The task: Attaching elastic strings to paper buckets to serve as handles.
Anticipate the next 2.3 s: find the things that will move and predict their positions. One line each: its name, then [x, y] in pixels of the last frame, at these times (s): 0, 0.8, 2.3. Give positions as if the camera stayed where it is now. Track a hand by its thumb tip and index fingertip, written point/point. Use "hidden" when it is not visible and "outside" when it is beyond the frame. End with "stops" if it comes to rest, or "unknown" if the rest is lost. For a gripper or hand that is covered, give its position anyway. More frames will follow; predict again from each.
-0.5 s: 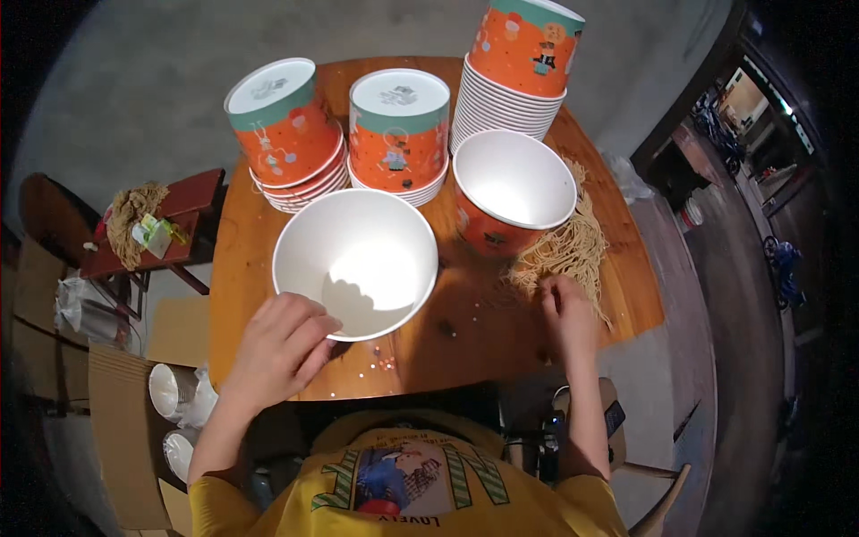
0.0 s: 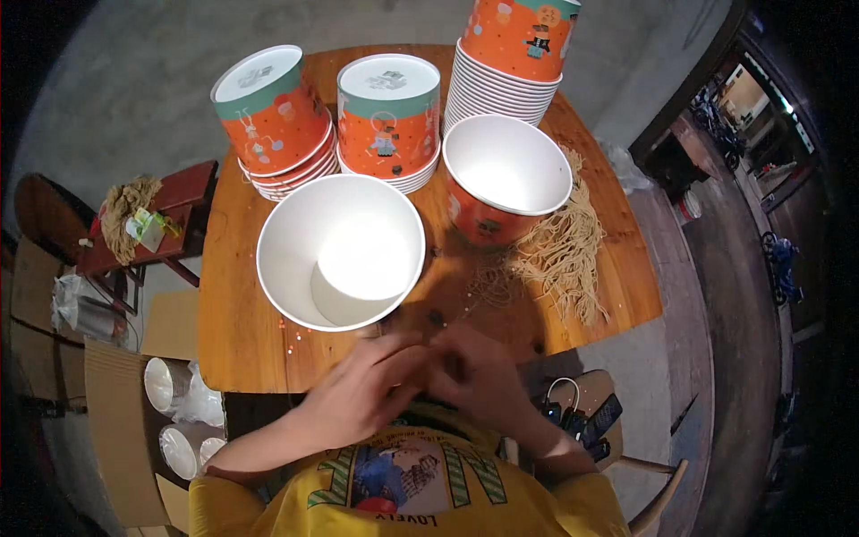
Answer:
beige elastic string: [432, 344] [402, 359] [426, 315]
left hand: [404, 384]/[417, 351] [400, 380]/[399, 365] [380, 313]/[380, 297]
right hand: [433, 368]/[436, 352] [404, 375]/[411, 370] [437, 340]/[430, 339]

